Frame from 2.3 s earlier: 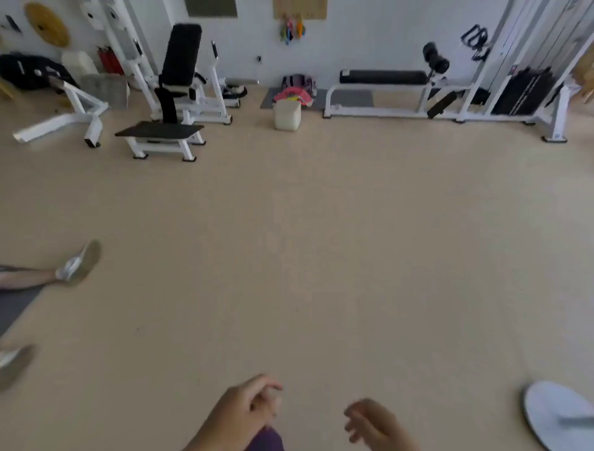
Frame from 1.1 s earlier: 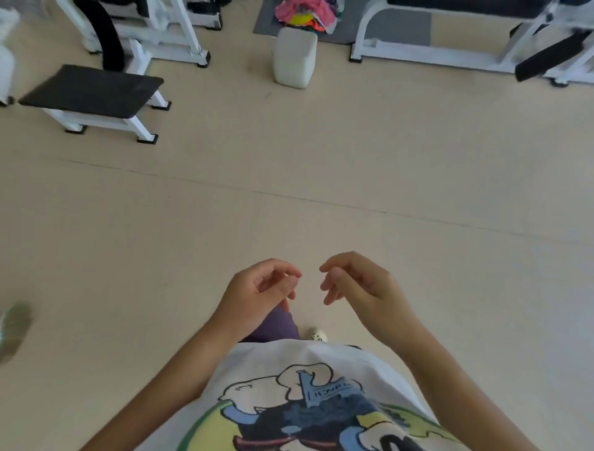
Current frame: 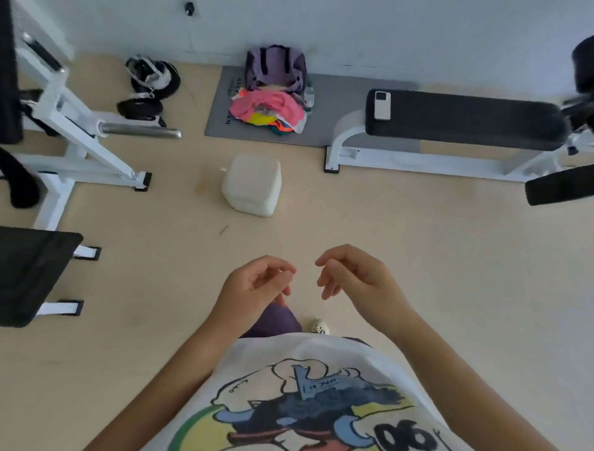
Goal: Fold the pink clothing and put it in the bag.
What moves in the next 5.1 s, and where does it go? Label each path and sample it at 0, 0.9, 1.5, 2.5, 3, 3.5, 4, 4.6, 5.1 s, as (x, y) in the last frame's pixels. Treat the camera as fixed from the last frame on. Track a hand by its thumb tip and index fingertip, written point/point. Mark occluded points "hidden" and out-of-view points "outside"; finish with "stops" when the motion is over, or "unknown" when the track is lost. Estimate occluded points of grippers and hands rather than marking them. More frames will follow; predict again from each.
pink cloth: (258, 100) (258, 100) (258, 100) (262, 79) (247, 35) (259, 50) (249, 43) (255, 44) (259, 48)
left hand: (287, 273)/(296, 273) outside outside (264, 76)/(261, 78) (248, 20)/(246, 26) (259, 29)/(258, 29) (254, 30)/(253, 34) (258, 33)/(257, 37) (250, 35)/(250, 38)
right hand: (331, 263)/(319, 265) outside outside (272, 75)/(276, 77) (259, 14)/(266, 22) (255, 17)/(257, 28) (257, 28)/(260, 37) (254, 35)/(254, 34) (267, 27)/(270, 31)

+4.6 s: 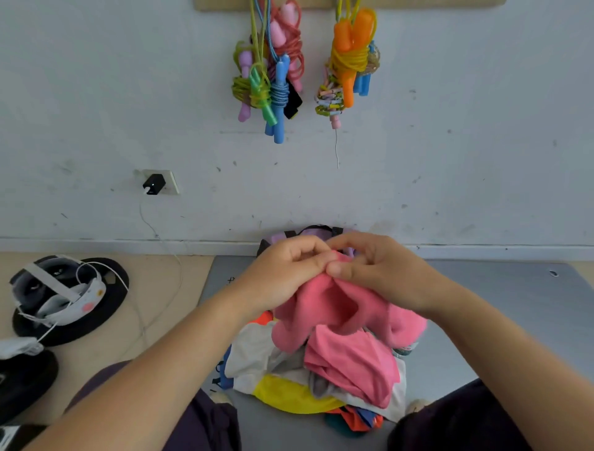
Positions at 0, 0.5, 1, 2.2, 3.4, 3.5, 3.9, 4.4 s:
pink cloth: (339, 305) (340, 302) (327, 328) (322, 337) (316, 307) (324, 302) (323, 334) (331, 307)
left hand: (333, 254)/(336, 269) (297, 250)/(298, 258) (329, 256)/(322, 256) (316, 239)/(312, 246) (304, 246)/(304, 225) (313, 247)/(311, 228) (321, 252)/(319, 241) (330, 258)/(335, 237)
right hand: (328, 266)/(322, 257) (362, 230)/(370, 240) (324, 269)/(322, 266) (337, 256)/(330, 245) (328, 281)/(319, 263) (330, 271)/(322, 261) (328, 269)/(325, 277) (333, 252)/(338, 250)

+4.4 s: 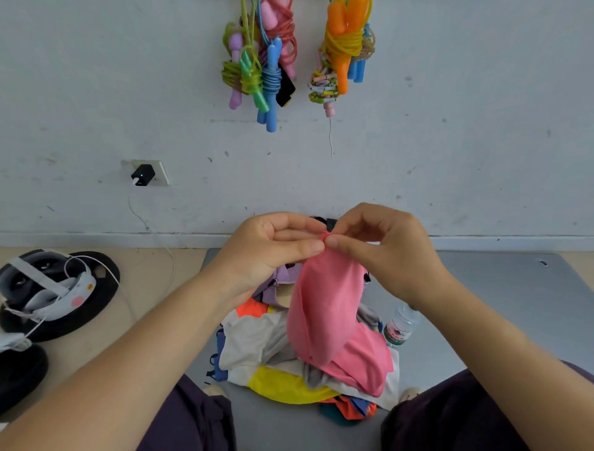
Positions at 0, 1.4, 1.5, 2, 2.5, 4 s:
pink cloth: (325, 298) (311, 289) (311, 297) (322, 270) (313, 273) (316, 294)
left hand: (324, 247)/(329, 226) (262, 225)/(264, 220) (260, 241)/(263, 235) (261, 228)/(263, 228) (238, 212)/(242, 216) (303, 227)/(305, 216)
right hand: (327, 241)/(332, 239) (373, 257)/(376, 250) (377, 256)/(378, 248) (384, 232)/(384, 231) (388, 222)/(391, 229) (340, 258)/(350, 261)

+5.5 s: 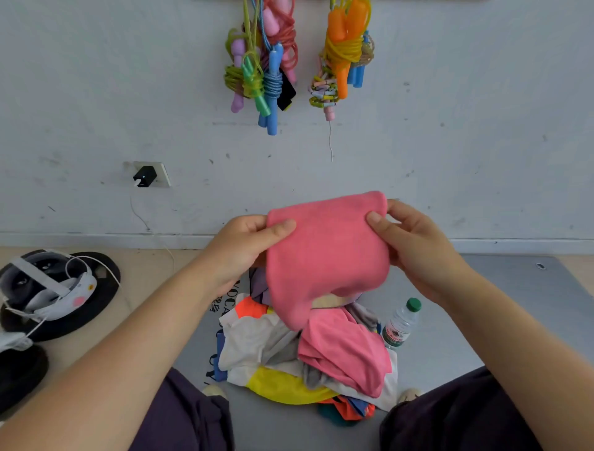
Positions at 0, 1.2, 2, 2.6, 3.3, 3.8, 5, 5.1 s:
pink cloth: (325, 251) (320, 254) (320, 263) (330, 251) (306, 237) (335, 268) (309, 235) (311, 257)
purple duffel bag: (262, 284) (262, 284) (262, 284) (262, 284) (262, 284) (301, 237) stops
left hand: (292, 222)/(299, 234) (289, 219)/(286, 229) (301, 228)/(292, 205) (287, 226)/(272, 232) (290, 233)/(289, 234) (290, 282)/(271, 282) (286, 250)/(276, 253) (283, 249)/(273, 255)
right hand: (368, 214)/(355, 211) (361, 221)/(362, 234) (356, 230)/(350, 226) (353, 228)/(361, 239) (305, 229)/(304, 229) (335, 266)/(342, 265) (314, 240)/(317, 234) (316, 259)/(314, 253)

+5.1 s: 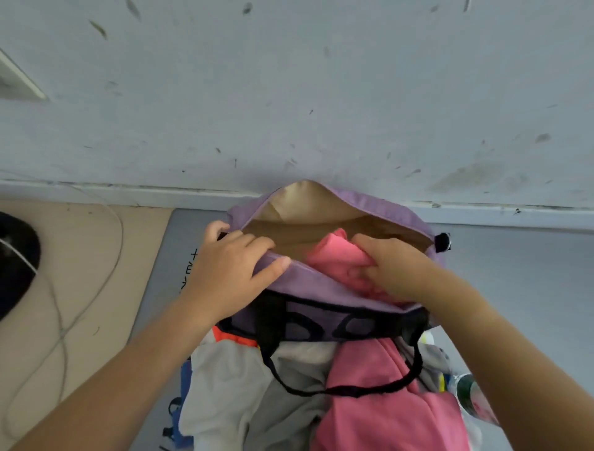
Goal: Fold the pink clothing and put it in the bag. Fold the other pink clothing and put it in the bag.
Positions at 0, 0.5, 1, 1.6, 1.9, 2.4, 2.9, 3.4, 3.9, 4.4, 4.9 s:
pink cloth: (342, 262) (398, 228) (304, 243) (272, 240) (276, 246) (276, 246) hidden hidden hidden hidden hidden
pink cloth: (385, 409) (385, 409) (385, 409) (385, 409) (385, 409) (402, 421) hidden outside outside hidden hidden
purple duffel bag: (320, 274) (326, 236) (331, 247) (331, 252) (334, 264) stops
left hand: (284, 254)/(265, 254) (280, 236)/(258, 200) (278, 275)/(267, 275) (271, 267)/(269, 266) (349, 336)/(322, 341) (398, 400)/(382, 407) unknown
right hand: (351, 266)/(346, 248) (396, 220)/(411, 206) (301, 237)/(309, 233) (286, 234)/(295, 228) (359, 331)/(361, 334) (432, 428)/(454, 392) unknown

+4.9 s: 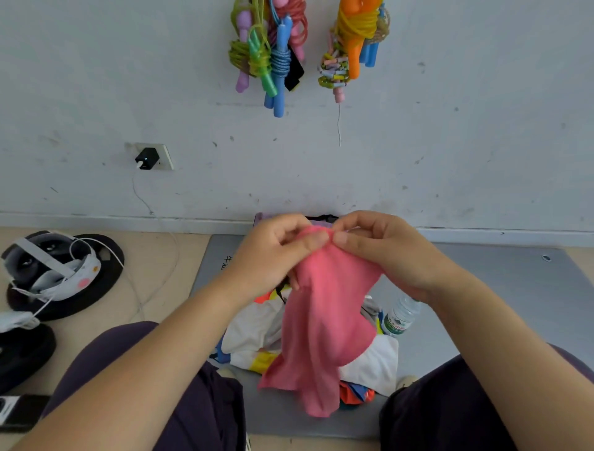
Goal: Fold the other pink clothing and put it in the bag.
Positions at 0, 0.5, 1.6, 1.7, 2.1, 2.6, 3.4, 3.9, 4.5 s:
pink cloth: (325, 312) (327, 329) (306, 304) (315, 315) (315, 291) (308, 293) (312, 299) (305, 306) (320, 296)
left hand: (325, 234)/(317, 245) (337, 249)/(335, 256) (283, 203)/(279, 220) (319, 243)/(314, 245) (281, 198)/(278, 212) (283, 197)/(284, 211) (340, 258)/(343, 241) (313, 238)/(302, 219) (317, 244)/(319, 241)
right hand: (336, 241)/(331, 241) (324, 263)/(325, 267) (338, 283)/(336, 284) (334, 275)/(334, 279) (340, 254)/(337, 263) (338, 255)/(333, 255) (336, 252)/(328, 254) (345, 241)/(346, 248) (327, 253)/(329, 254)

